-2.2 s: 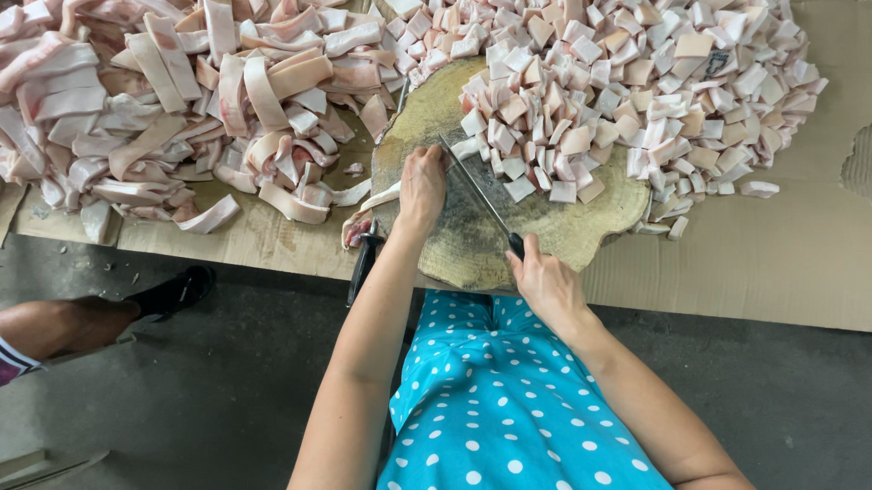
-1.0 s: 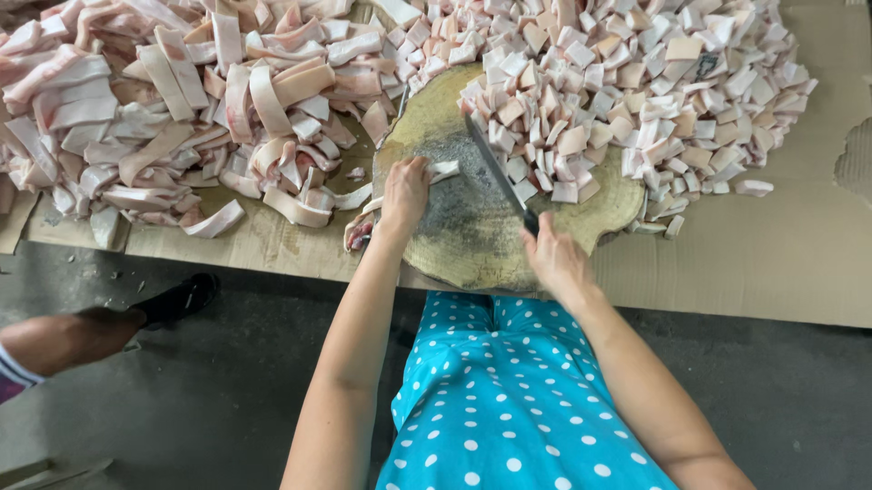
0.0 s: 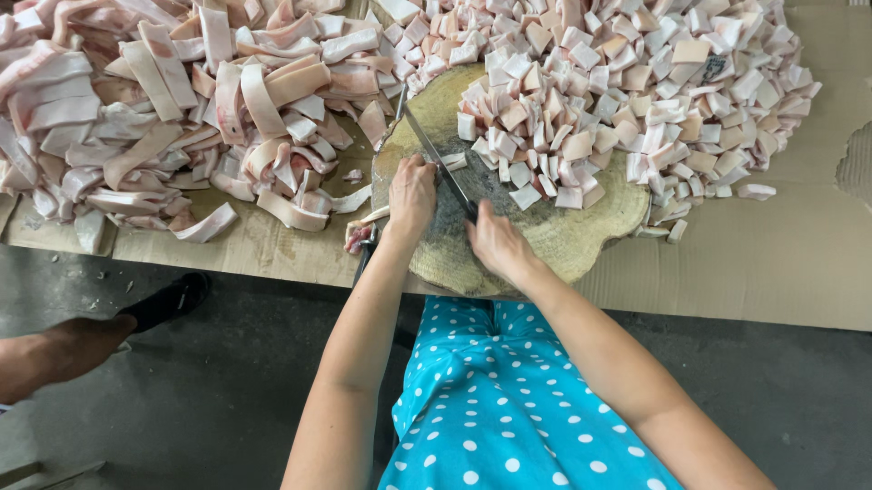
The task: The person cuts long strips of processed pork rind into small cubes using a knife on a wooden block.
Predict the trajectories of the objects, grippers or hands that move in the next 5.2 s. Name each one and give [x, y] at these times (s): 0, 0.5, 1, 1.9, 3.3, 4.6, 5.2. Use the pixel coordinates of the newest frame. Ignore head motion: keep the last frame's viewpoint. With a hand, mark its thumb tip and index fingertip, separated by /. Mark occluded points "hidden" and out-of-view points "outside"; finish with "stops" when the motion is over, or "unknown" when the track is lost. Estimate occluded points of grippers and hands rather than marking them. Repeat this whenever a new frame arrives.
black-handled kitchen knife: [441, 166] [482, 163] [542, 136] [472, 161] [491, 192] [471, 205] [451, 163]
thin pork rind strip: [398, 201] [387, 188] [448, 159] [448, 171] [450, 171] [423, 173] [406, 161]
left hand: [432, 173]/[433, 171] [406, 180]/[407, 168] [453, 161]/[458, 138] [459, 175]/[464, 173] [462, 175]/[465, 169] [440, 180]/[437, 178] [429, 166]/[423, 165]
right hand: [472, 220]/[483, 217] [505, 211]/[522, 210] [563, 188]/[582, 183] [496, 214]/[509, 212] [514, 237]/[531, 228] [504, 255]/[522, 244] [485, 209]/[499, 203]

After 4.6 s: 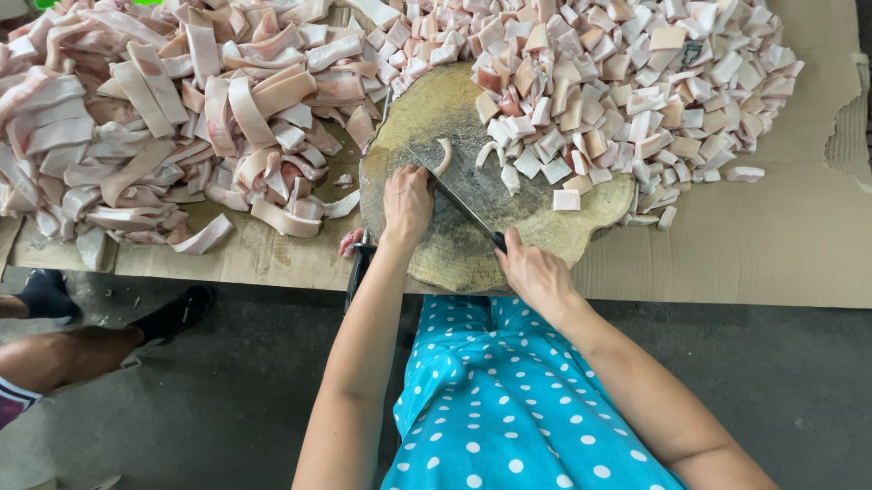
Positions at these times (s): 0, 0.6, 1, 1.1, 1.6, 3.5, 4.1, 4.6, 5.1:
black-handled kitchen knife: [461, 203] [438, 163] [532, 137] [517, 140] [511, 148] [484, 170] [528, 160] [502, 166] [484, 185]
thin pork rind strip: [411, 174] [394, 164] hidden hidden hidden hidden hidden hidden hidden
long wide pork rind strip: hidden hidden hidden hidden hidden hidden [409, 173] [407, 177] [410, 193]
left hand: [429, 180]/[426, 179] [416, 167]/[411, 167] [435, 119]/[439, 97] [396, 127]/[400, 108] [351, 204]/[351, 198] unknown
right hand: [496, 251]/[514, 239] [475, 207]/[489, 199] [536, 206]/[556, 200] [528, 205]/[548, 200] [522, 202]/[543, 197] [514, 221]/[532, 215] [547, 212]/[568, 204] [525, 218]/[545, 209] [508, 235]/[526, 226]

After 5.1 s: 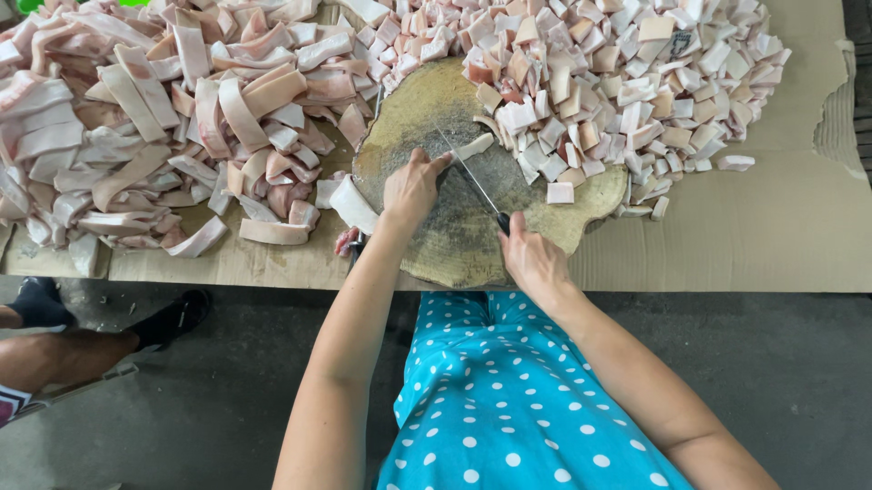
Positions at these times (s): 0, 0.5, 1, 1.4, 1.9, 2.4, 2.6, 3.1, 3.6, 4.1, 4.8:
black-handled kitchen knife: [476, 184] [440, 128] [489, 150] [517, 172] [485, 195] [449, 144] [439, 122] [509, 158] [485, 184] [476, 188] [481, 138]
long wide pork rind strip: [402, 193] [395, 189] [390, 192] [404, 191] [397, 202] [394, 201] [390, 198] [395, 192] [397, 196] [396, 194] [383, 184]
left hand: [427, 174]/[451, 156] [420, 179]/[444, 157] [430, 168]/[426, 153] [444, 164]/[444, 152] [441, 164]/[450, 151] [438, 165]/[448, 152] [435, 161]/[442, 146] [438, 161]/[436, 150] [442, 151]/[442, 148] [442, 156]/[445, 150] [432, 172]/[435, 140]
right hand: [501, 233]/[518, 223] [468, 174]/[478, 173] [514, 204]/[528, 201] [536, 233]/[548, 217] [510, 250]/[525, 239] [484, 199]/[495, 194] [473, 180]/[484, 176] [529, 214]/[545, 201] [515, 247]/[531, 236] [507, 239]/[521, 226] [510, 192]/[521, 187]

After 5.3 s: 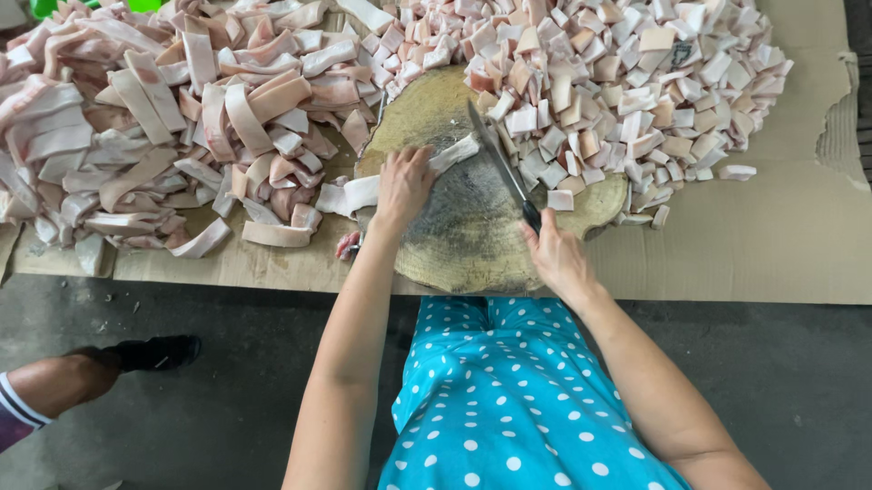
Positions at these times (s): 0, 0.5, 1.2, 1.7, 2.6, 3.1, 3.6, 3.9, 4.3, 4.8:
black-handled kitchen knife: [504, 166] [477, 197] [439, 141] [503, 166] [470, 196] [430, 135] [466, 197] [454, 212] [435, 192] [401, 154]
long wide pork rind strip: [395, 180] [391, 188] [378, 191] [393, 193] [391, 204] [385, 206] [385, 209] [378, 213] [377, 215] [369, 214]
left hand: [436, 171]/[430, 145] [438, 163]/[439, 161] [425, 179]/[420, 153] [423, 176]/[420, 166] [420, 180]/[439, 160] [421, 181]/[431, 162] [416, 178]/[413, 169] [416, 181]/[412, 172] stops
right hand: [523, 225]/[542, 217] [502, 251]/[520, 245] [467, 189]/[480, 190] [528, 221]/[545, 204] [497, 250]/[514, 244] [462, 185]/[475, 184] [497, 247]/[513, 238] [491, 263]/[507, 252] [470, 242]/[485, 232] [446, 209]/[451, 195]

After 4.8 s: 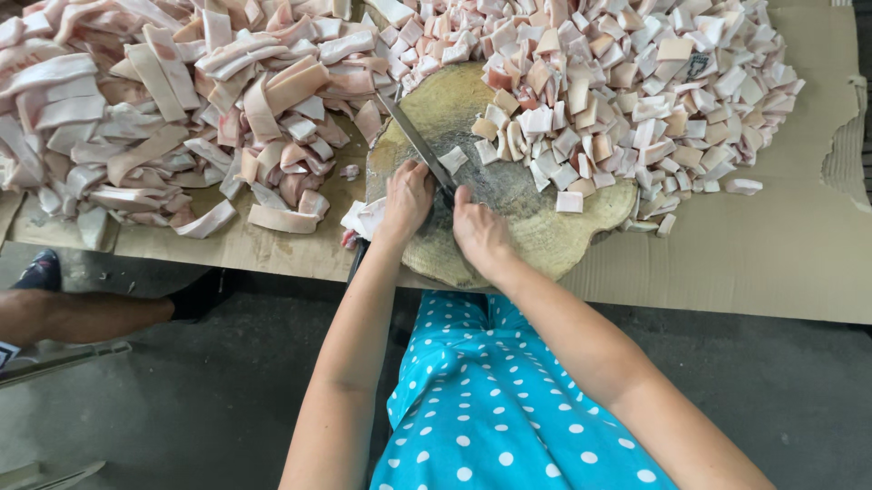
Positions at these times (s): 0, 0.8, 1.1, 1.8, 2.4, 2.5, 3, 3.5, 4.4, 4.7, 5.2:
black-handled kitchen knife: [422, 150] [516, 172] [518, 184] [480, 162] [474, 141] [486, 162] [487, 195] [449, 146] [513, 155] [487, 178] [470, 174]
long wide pork rind strip: [386, 208] [424, 170] [421, 189] [409, 196] [412, 196] [410, 195] [402, 195] [397, 200] [406, 191] stops
left hand: [430, 177]/[429, 172] [434, 156]/[433, 144] [456, 165]/[459, 152] [455, 164]/[463, 151] [443, 177]/[448, 150] [444, 172]/[441, 151] [444, 156]/[445, 151] [441, 167]/[448, 156] [436, 167]/[441, 152] [443, 155]/[443, 151] [442, 157]/[445, 151]
right hand: [463, 208]/[469, 195] [537, 232]/[557, 220] [538, 245]/[554, 237] [509, 219]/[521, 214] [500, 194]/[514, 192] [512, 213]/[526, 212] [514, 248]/[533, 245] [482, 201]/[497, 197] [532, 205]/[543, 201] [518, 233]/[533, 231] [500, 229]/[516, 225]

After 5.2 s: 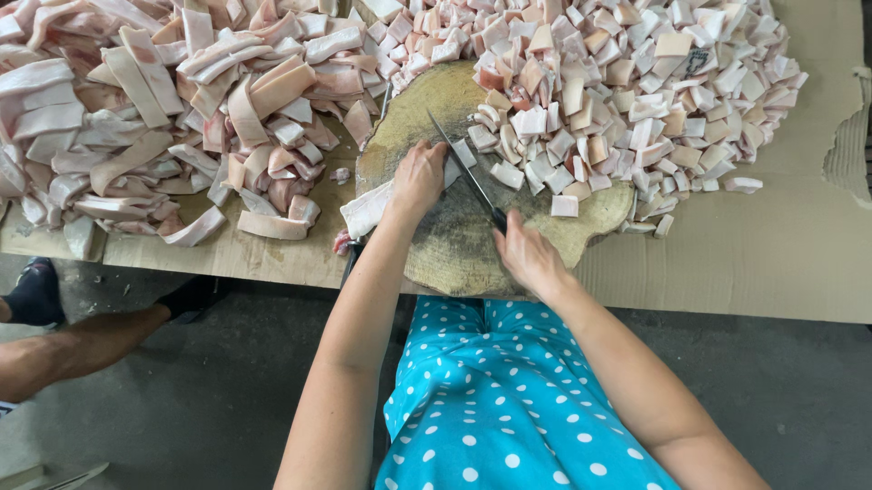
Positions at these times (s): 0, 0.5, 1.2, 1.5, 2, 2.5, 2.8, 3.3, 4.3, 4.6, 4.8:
black-handled kitchen knife: [467, 174] [445, 127] [481, 197] [478, 197] [439, 141] [508, 146] [476, 203] [462, 189] [509, 148] [469, 216] [467, 218]
left hand: [439, 157]/[441, 152] [435, 164]/[441, 148] [438, 160]/[442, 154] [433, 167]/[442, 157] [438, 172]/[445, 161] [433, 183]/[431, 159] [431, 172]/[435, 161] [436, 165]/[436, 163] [421, 188]/[419, 167] [422, 174]/[423, 171] [420, 176]/[421, 173]
right hand: [499, 230]/[514, 225] [474, 182]/[492, 176] [511, 250]/[529, 245] [507, 252]/[527, 247] [469, 192]/[486, 187] [521, 209]/[534, 208] [505, 258]/[523, 250] [489, 245]/[507, 238] [521, 215]/[535, 209] [496, 264]/[513, 261] [497, 269]/[516, 267]

